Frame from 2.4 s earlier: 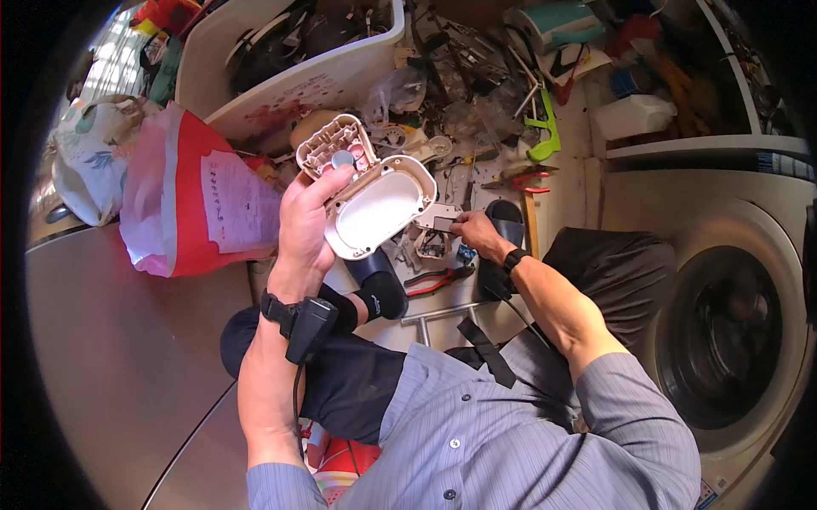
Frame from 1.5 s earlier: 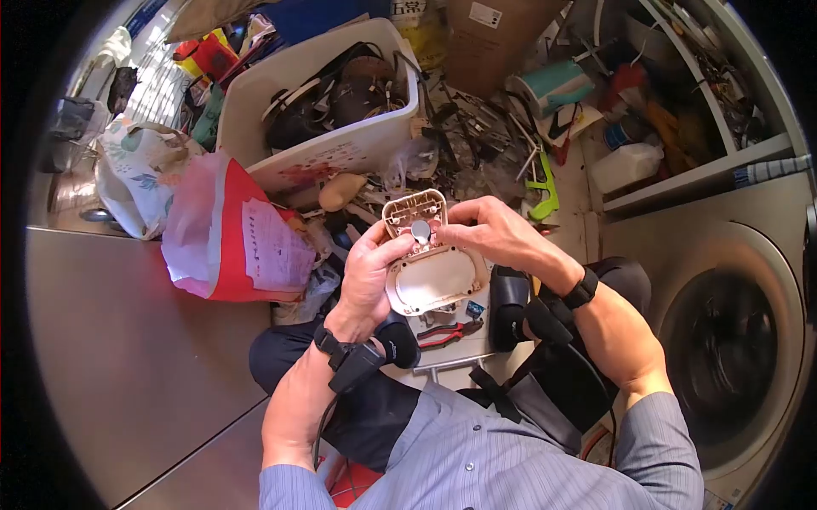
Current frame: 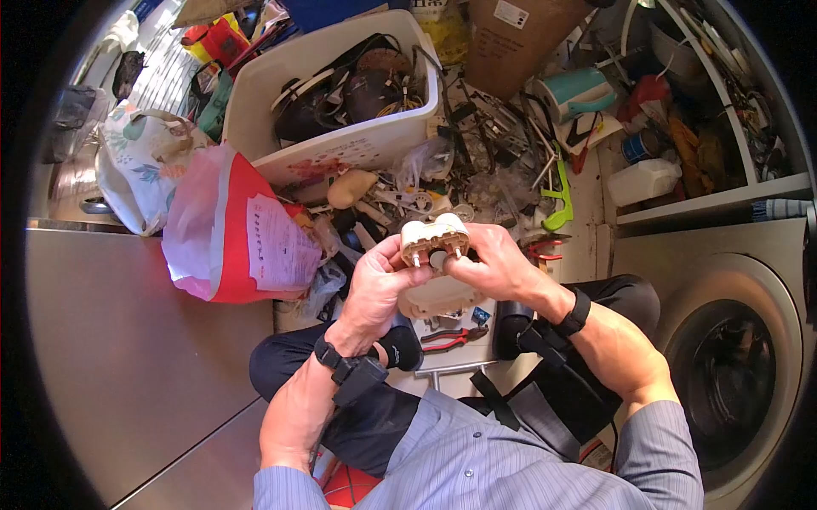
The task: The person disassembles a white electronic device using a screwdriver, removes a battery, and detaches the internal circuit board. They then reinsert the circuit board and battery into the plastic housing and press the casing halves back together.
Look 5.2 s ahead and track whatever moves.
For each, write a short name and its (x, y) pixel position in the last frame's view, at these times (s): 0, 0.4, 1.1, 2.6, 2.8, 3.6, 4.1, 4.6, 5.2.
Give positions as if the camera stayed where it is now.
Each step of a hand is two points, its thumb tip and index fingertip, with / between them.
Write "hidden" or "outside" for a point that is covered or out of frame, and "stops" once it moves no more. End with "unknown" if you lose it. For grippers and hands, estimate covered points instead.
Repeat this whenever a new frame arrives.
left hand: (431, 271)/(428, 237) (432, 267)/(431, 228) (410, 252)/(421, 234) (424, 261)/(425, 226) (433, 258)/(429, 225) (438, 266)/(422, 229) (422, 257)/(430, 233) (403, 235)/(427, 229) (407, 249)/(418, 227)
right hand: (449, 262)/(439, 240) (452, 257)/(445, 244) (440, 229)/(431, 251) (447, 248)/(451, 247) (450, 252)/(450, 248) (455, 270)/(451, 242) (446, 248)/(441, 252) (443, 237)/(439, 254) (440, 244)/(435, 251)

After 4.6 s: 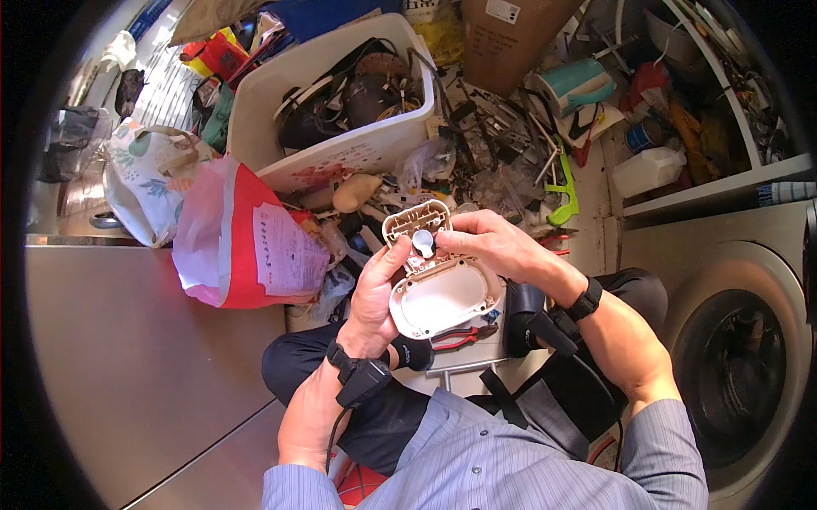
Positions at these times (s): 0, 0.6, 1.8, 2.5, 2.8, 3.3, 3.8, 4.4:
right hand: (438, 238)/(436, 254) (435, 244)/(433, 251) (439, 243)/(442, 257) (442, 242)/(445, 256) (447, 239)/(446, 256) (447, 244)/(445, 257) (457, 242)/(456, 255) (458, 242)/(456, 256)

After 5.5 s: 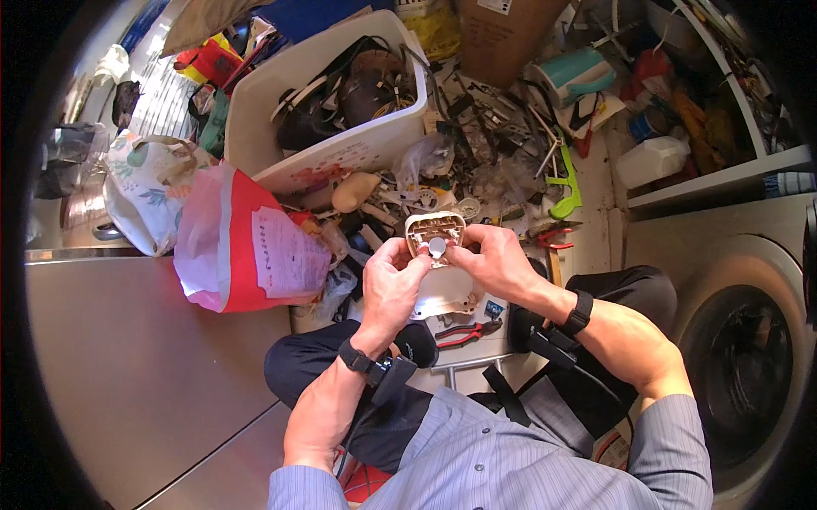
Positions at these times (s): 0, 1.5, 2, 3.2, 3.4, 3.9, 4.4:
white plastic device housing half: (439, 266) (437, 264) (437, 269) (429, 285) (433, 289) (437, 287) (459, 272)
left hand: (429, 254)/(427, 249) (420, 262)/(427, 241) (425, 285)/(431, 250) (400, 302)/(409, 289) (397, 304)/(407, 295) (401, 302)/(405, 290) (451, 310)/(435, 249)
right hand: (448, 248)/(457, 247) (457, 269)/(453, 249) (457, 270)/(457, 262) (449, 282)/(451, 278) (454, 262)/(443, 289) (472, 300)/(458, 287) (474, 297)/(460, 299)

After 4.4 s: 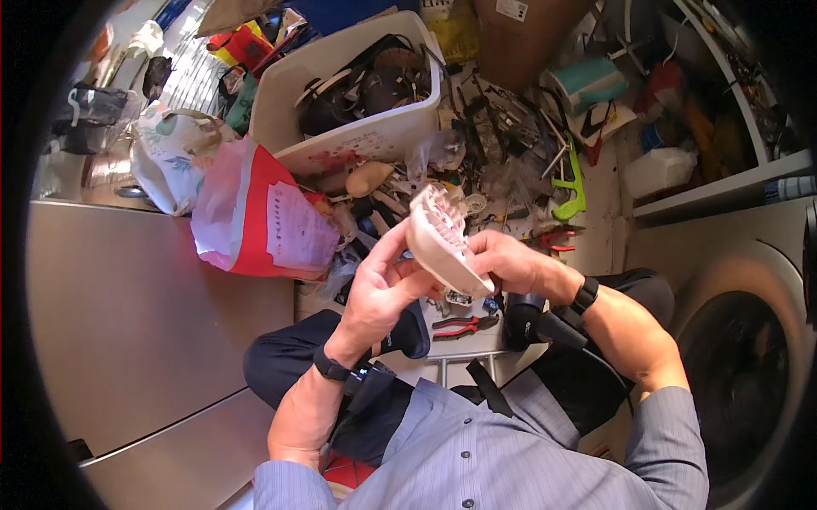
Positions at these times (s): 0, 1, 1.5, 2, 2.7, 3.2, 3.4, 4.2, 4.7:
white plastic device housing half: (446, 245) (475, 245) (483, 237) (471, 221) (438, 240) (460, 277) (458, 285) (456, 290) (456, 296)
left hand: (430, 273)/(423, 220) (493, 301)/(468, 226) (462, 271)/(464, 237) (469, 266)/(444, 221) (399, 219)/(403, 209) (432, 253)/(448, 245) (430, 261)/(448, 249) (411, 226)/(447, 257) (407, 224)/(453, 257)
right hand: (460, 273)/(448, 275) (462, 304)/(443, 277) (471, 256)/(452, 268) (457, 245)/(436, 245) (490, 231)/(496, 215) (480, 254)/(475, 255) (479, 261)/(474, 265) (476, 268)/(480, 276) (477, 274)/(482, 284)

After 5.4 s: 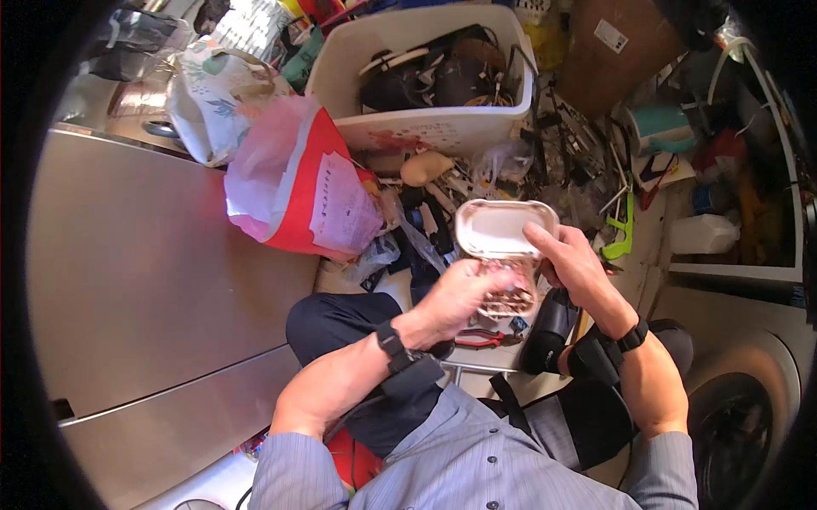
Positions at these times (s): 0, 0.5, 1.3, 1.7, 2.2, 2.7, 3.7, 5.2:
white plastic device housing half: (507, 252) (355, 183) (388, 174) (385, 184) (398, 198) (397, 191) stops
small flat battery with wire lead: (503, 284) (503, 284) (503, 284) (503, 284) (503, 284) (503, 284) (513, 282) (525, 239)
left hand: (510, 273)/(520, 275) (365, 204)/(370, 204) (428, 185)/(425, 151) (431, 172)/(415, 155) (432, 176)/(422, 159) (494, 234)/(489, 218) (518, 291)/(510, 289) (517, 239)/(514, 251)
right hand: (528, 233)/(530, 254) (565, 214)/(561, 215) (585, 256)/(589, 249) (572, 262)/(578, 255) (611, 228)/(608, 230) (672, 214)/(660, 214) (663, 241)/(650, 239) (548, 236)/(541, 250)

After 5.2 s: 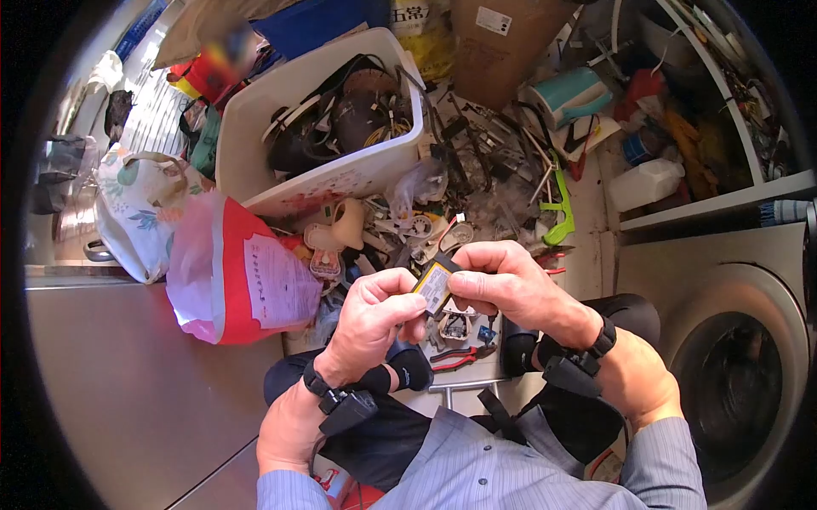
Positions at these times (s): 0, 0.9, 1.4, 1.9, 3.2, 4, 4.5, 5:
small flat battery with wire lead: (434, 284) (436, 271) (439, 263) (443, 263) (443, 262) (454, 264) (452, 269) (458, 278)
left hand: (420, 293)/(423, 303) (432, 289)/(427, 297) (433, 277)/(433, 290) (438, 275)/(437, 293) (446, 274)/(450, 260) (453, 270)/(447, 249) (451, 278)/(449, 264) (460, 288)/(457, 273)
right hand: (450, 280)/(451, 293) (450, 274)/(465, 279) (449, 267)/(454, 273) (452, 269)/(466, 282) (460, 277)/(471, 272) (477, 266)/(467, 261) (471, 272)/(474, 255) (477, 271)/(485, 265)

